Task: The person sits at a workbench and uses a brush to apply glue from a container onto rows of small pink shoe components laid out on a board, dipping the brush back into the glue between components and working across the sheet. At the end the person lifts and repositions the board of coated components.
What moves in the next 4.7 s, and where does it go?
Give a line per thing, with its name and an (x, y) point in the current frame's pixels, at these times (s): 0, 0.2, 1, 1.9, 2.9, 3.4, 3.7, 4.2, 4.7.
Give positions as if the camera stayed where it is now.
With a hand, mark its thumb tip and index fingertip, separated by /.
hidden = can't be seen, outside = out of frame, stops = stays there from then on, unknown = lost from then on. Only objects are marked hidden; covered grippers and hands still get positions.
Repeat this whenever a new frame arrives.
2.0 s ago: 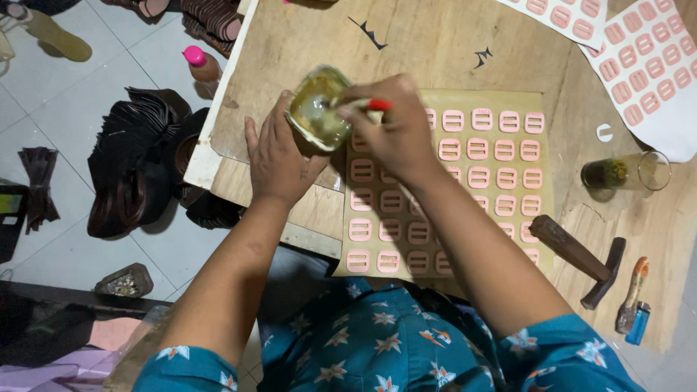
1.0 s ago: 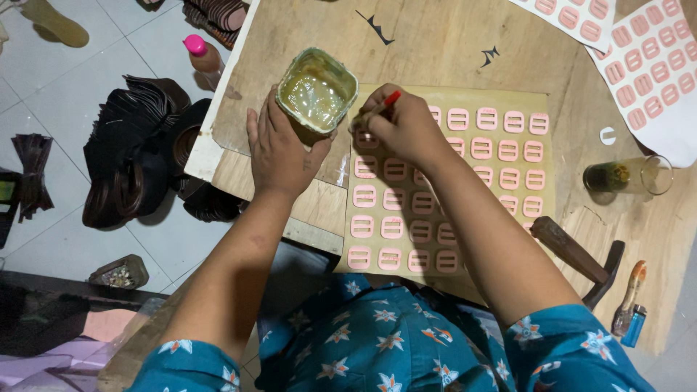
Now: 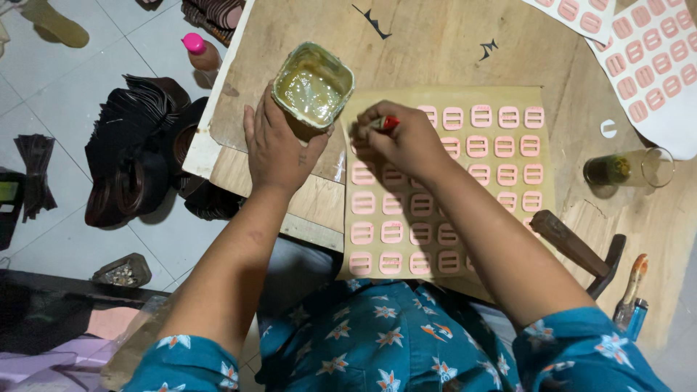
glue brush with red-tipped handle: (376, 125) (388, 122) (364, 161) (398, 131) (387, 156) (388, 134) (387, 129) (377, 145) (391, 127)
square plastic glue container: (311, 88) (304, 77) (302, 58) stops
left hand: (328, 132)/(268, 82) (326, 119)/(263, 78) (329, 148)/(340, 119) stops
right hand: (370, 134)/(366, 123) (384, 129)/(380, 117) (363, 172)/(357, 157) (383, 140)/(383, 134) (375, 164)/(382, 153) (374, 142)/(378, 142) (372, 134)/(372, 137) (380, 152)/(373, 138) (386, 139)/(377, 129)

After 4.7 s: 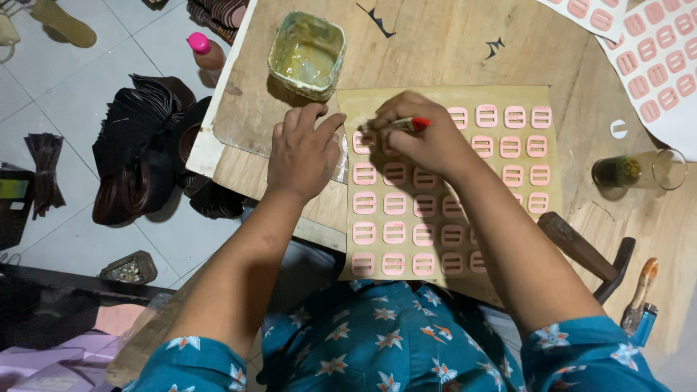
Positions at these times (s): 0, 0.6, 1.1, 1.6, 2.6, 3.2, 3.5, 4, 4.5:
glue brush with red-tipped handle: (395, 126) (409, 125) (394, 139) (421, 118) (404, 94) (393, 145) (403, 129) (413, 201) (407, 224)
right hand: (390, 138)/(381, 128) (399, 138)/(393, 129) (385, 150)/(382, 143) (403, 128)/(403, 122) (383, 106)/(395, 109) (379, 157)/(380, 152) (384, 137)/(388, 133) (399, 206)/(393, 193) (395, 232)/(391, 222)

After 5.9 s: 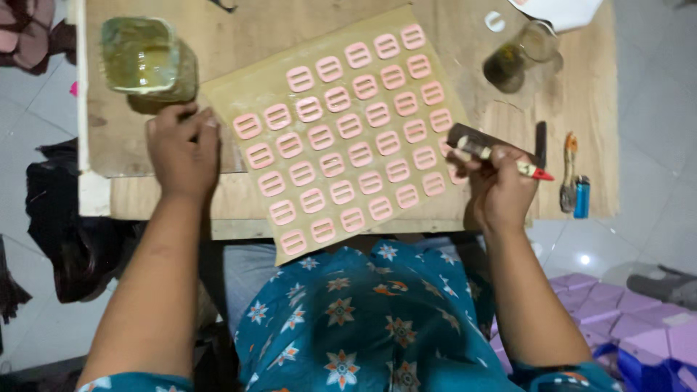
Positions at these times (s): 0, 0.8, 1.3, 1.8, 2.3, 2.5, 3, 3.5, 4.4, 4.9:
glue brush with red-tipped handle: (503, 161) (561, 138) (513, 135) (548, 138) (401, 196) (405, 195) (497, 146) (394, 89) (311, 57) (308, 69)
square plastic glue container: (143, 59) (142, 59) (180, 112) (289, 176) (376, 198) (370, 192) (277, 32) outside stops
hammer with wooden handle: (499, 146) (499, 146) (495, 136) (516, 133) (521, 146) stops
left hand: (213, 118)/(211, 108) (183, 75)/(55, 39) (213, 136)/(120, 107) (304, 217)/(237, 158) (365, 226)/(343, 164) (374, 226)/(338, 156) (308, 77)/(216, 12) (273, 72)/outside (264, 83)/(214, 31) (263, 81)/(213, 29)
right hand: (499, 150)/(497, 148) (568, 127)/(568, 110) (482, 148)/(505, 121) (525, 136)/(545, 111) (384, 204)/(389, 190) (394, 203)/(395, 190) (524, 134)/(495, 136) (377, 103)/(376, 95) (297, 74)/(316, 74) (293, 80)/(307, 86)

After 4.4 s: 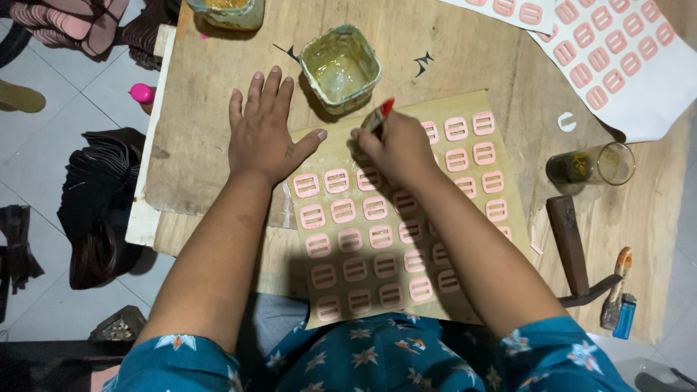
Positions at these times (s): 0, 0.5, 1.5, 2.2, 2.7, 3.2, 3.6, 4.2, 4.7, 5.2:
glue brush with red-tipped handle: (375, 120) (370, 133) (396, 137) (387, 147) (407, 180) (379, 135) (392, 145) (380, 55) (387, 35) (410, 165)
left hand: (323, 136)/(287, 79) (323, 135)/(287, 77) (322, 136)/(286, 79) (322, 136)/(286, 79) (323, 135)/(286, 79) (321, 134)/(286, 79) (321, 135)/(288, 80) (321, 136)/(296, 89) (322, 135)/(309, 93) (318, 135)/(301, 92)
right hand: (357, 134)/(375, 136) (354, 141)/(364, 147) (379, 144)/(378, 139) (375, 153)/(374, 150) (393, 184)/(388, 172) (367, 141)/(361, 135) (377, 156)/(381, 153) (369, 63)/(372, 44) (377, 35)/(380, 33) (396, 166)/(395, 151)

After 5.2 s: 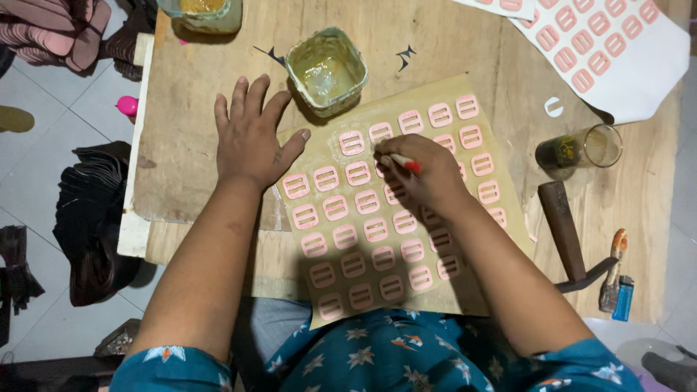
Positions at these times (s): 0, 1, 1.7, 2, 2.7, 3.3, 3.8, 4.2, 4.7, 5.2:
glue brush with red-tipped handle: (399, 160) (416, 99) (412, 123) (395, 131) (401, 128) (407, 147) (446, 118) (446, 139) (411, 139) (427, 111)
right hand: (385, 162)/(383, 147) (398, 113)/(414, 110) (395, 132)/(399, 124) (379, 140)/(380, 133) (376, 134)/(381, 138) (394, 149)/(394, 139) (432, 117)/(435, 108) (435, 138)/(438, 121) (400, 141)/(399, 130) (420, 109)/(417, 108)

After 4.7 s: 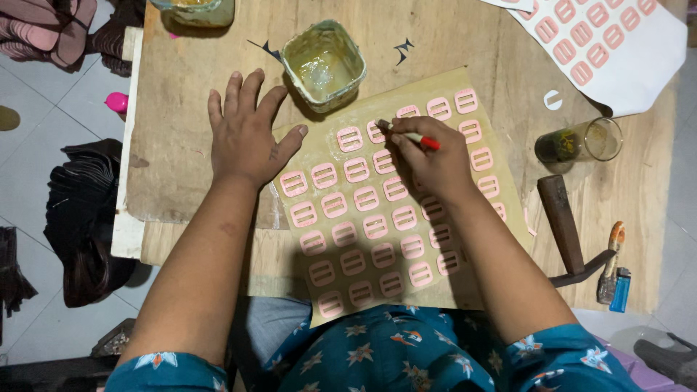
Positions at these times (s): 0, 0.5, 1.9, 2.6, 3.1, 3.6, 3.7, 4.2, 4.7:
glue brush with red-tipped handle: (409, 135) (425, 106) (381, 128) (392, 121) (369, 136) (373, 147) (368, 152) (385, 151) (406, 89)
right hand: (398, 137)/(397, 126) (418, 105)/(415, 103) (367, 134)/(368, 125) (378, 126)/(381, 121) (357, 136)/(361, 132) (363, 148)/(366, 141) (360, 154)/(363, 146) (373, 153)/(382, 146) (390, 97)/(398, 96)

